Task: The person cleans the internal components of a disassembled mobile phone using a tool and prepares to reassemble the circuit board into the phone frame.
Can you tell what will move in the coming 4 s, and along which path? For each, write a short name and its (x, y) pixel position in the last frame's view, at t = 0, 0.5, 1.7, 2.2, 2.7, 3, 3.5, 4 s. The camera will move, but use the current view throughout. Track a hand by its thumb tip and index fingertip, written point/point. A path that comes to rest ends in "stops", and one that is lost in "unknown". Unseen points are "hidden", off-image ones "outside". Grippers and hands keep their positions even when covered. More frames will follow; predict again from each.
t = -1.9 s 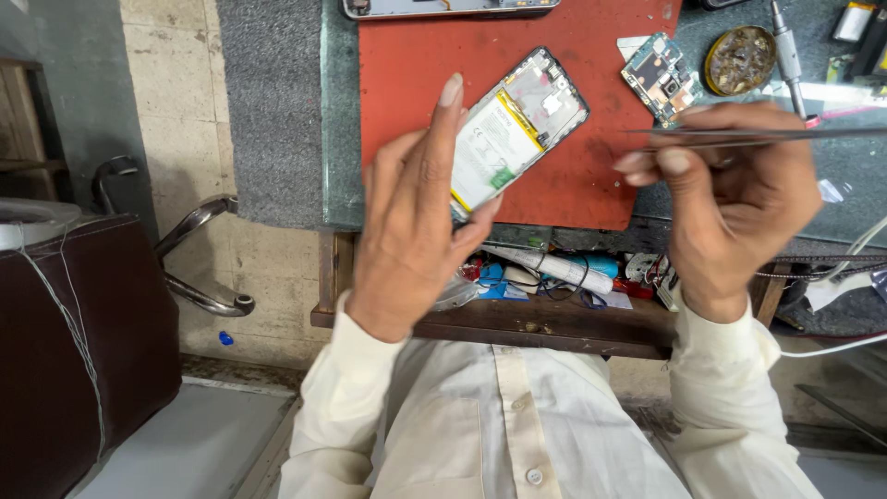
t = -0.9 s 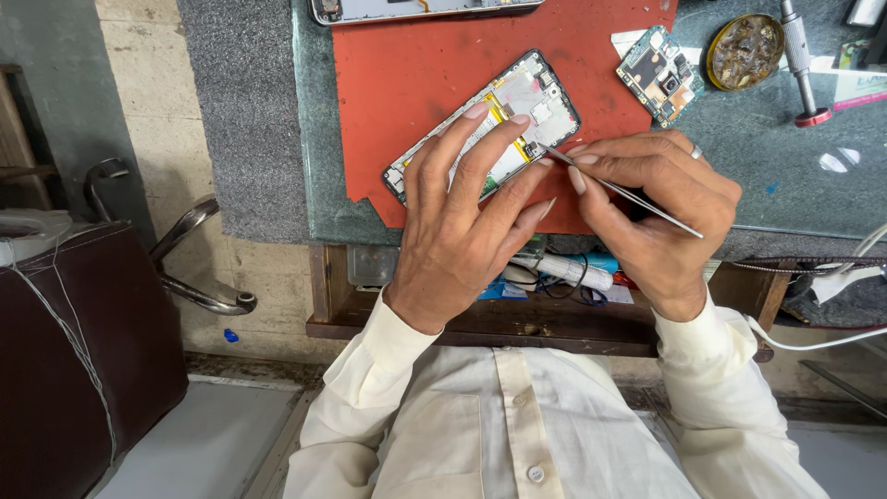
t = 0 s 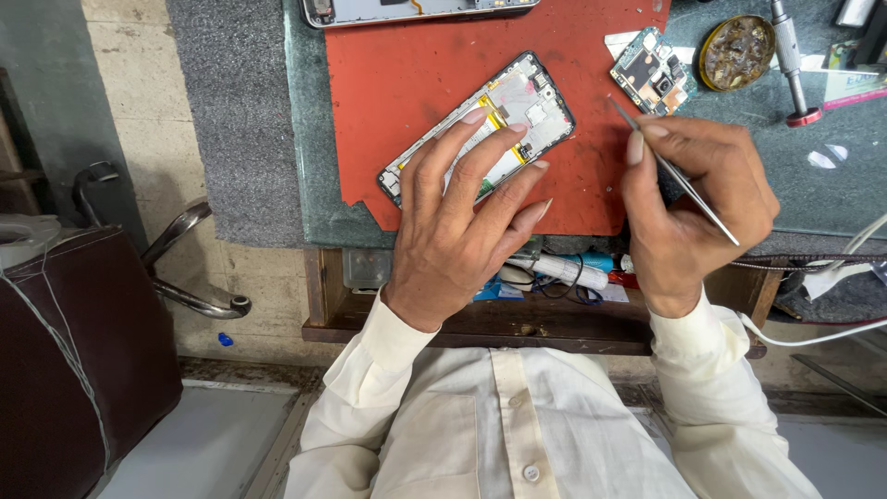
metal tweezers: (674, 172) (671, 177) (592, 191) (586, 187) (585, 198) (602, 163) (591, 156) (593, 158)
left hand: (542, 203)/(536, 169) (542, 203)/(536, 169) (497, 197)/(474, 166) (492, 196)/(462, 148) (492, 196)/(463, 153) stops
right hand: (640, 135)/(657, 139) (641, 134)/(658, 154) (555, 164)/(576, 162) (551, 161)/(569, 160) (544, 165)/(562, 159) (566, 144)/(586, 136) (567, 138)/(570, 121) (571, 139)/(573, 133)

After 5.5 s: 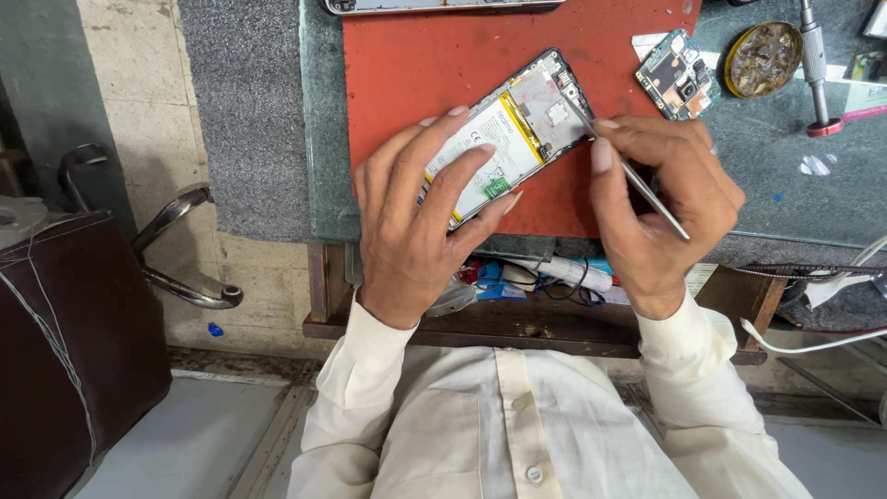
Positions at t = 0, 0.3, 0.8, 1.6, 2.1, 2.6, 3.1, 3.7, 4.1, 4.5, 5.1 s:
opened phone frame with battery: (499, 143) (502, 153) (499, 158) (495, 165) (498, 163) (501, 160) (502, 160) (503, 159) (502, 160) (505, 166) (519, 388)
metal tweezers: (624, 165) (711, 163) (717, 176) (618, 189) (618, 186) (621, 185) (623, 187) (623, 189) (620, 189) (678, 185) (763, 130)
left hand: (508, 195)/(482, 150) (507, 197)/(483, 143) (517, 295)/(481, 249) (498, 201)/(468, 123) stops
right hand: (608, 140)/(617, 139) (712, 150)/(721, 116) (715, 141)/(706, 107) (584, 161)/(586, 135) (578, 158)/(586, 133) (581, 155)/(586, 133) (584, 157)/(586, 137) (581, 155)/(587, 133) (576, 156)/(582, 133) (649, 150)/(660, 134) (660, 120)/(720, 106)

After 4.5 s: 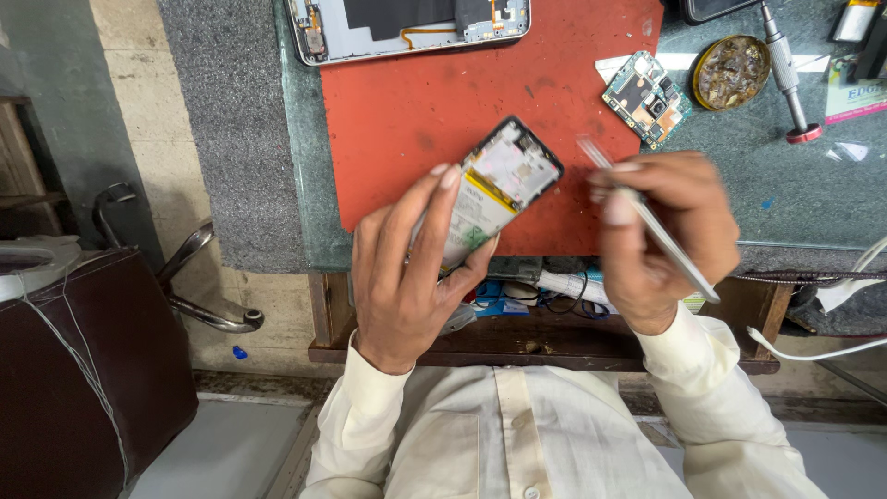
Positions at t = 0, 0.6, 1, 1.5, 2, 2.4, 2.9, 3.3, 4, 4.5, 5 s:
opened phone frame with battery: (480, 205) (494, 428) (492, 211) (503, 208) (497, 208) stops
metal tweezers: (649, 219) (747, 178) (799, 226) (774, 268) (730, 313) (735, 280) (751, 267) (746, 267) (751, 265) (775, 240) (729, 230)
green phone circuit board: (644, 98) (657, 115) (660, 141) (600, 198) (570, 223) (596, 224) (620, 235) (617, 234) (629, 209) (693, 161) (634, 143)
left hand: (485, 236)/(450, 181) (528, 426)/(497, 418) (501, 246)/(452, 181) (518, 241)/(491, 196) (522, 240)/(509, 219) (592, 292)/(594, 268) (579, 301)/(584, 303) (568, 298)/(560, 296) (514, 262)/(498, 250) (512, 224)/(451, 158) (520, 225)/(437, 142)
right hand: (619, 185)/(628, 170) (631, 153)/(686, 140) (633, 172)/(720, 163) (576, 232)/(671, 216) (555, 245)/(638, 242) (580, 254)/(635, 195) (615, 283)/(664, 194) (613, 282)/(663, 192) (621, 261)/(675, 169) (632, 202)/(745, 129) (611, 184)/(714, 119)

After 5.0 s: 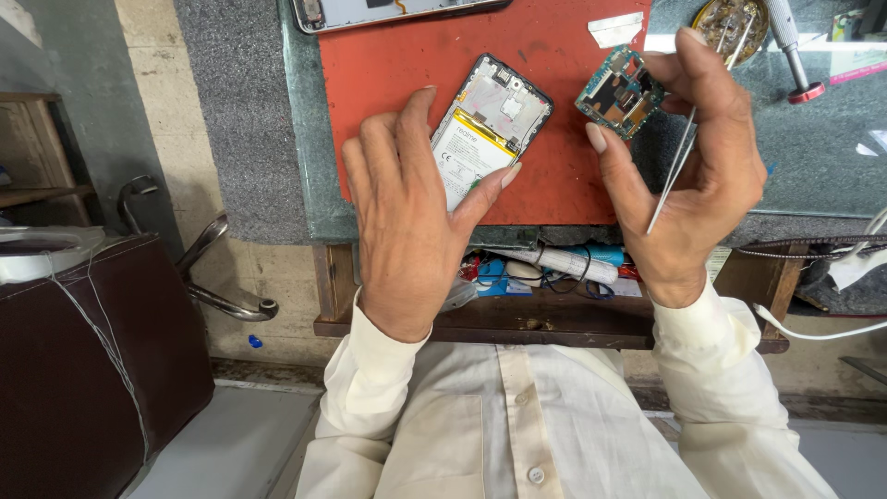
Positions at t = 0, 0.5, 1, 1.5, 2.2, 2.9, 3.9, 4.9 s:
opened phone frame with battery: (474, 147) (473, 152) (473, 181) (469, 208) (477, 208) (460, 212) (432, 174) (438, 148)
metal tweezers: (690, 132) (696, 153) (735, 170) (641, 172) (641, 172) (641, 172) (641, 172) (674, 212)
green phone circuit board: (621, 93) (603, 90) stops
left hand: (509, 175)/(425, 91) (507, 176)/(428, 114) (485, 179)/(436, 159) (454, 216)/(440, 172) (453, 219)/(440, 170) (440, 215)/(437, 180) (412, 202)/(402, 186) (437, 301)/(426, 296)
right hand: (598, 133)/(691, 52) (652, 96)/(703, 40) (732, 212)/(764, 208) (627, 163)/(650, 129) (609, 149)/(637, 106) (655, 157)/(671, 131) (698, 236)/(738, 207) (713, 209)/(723, 207)

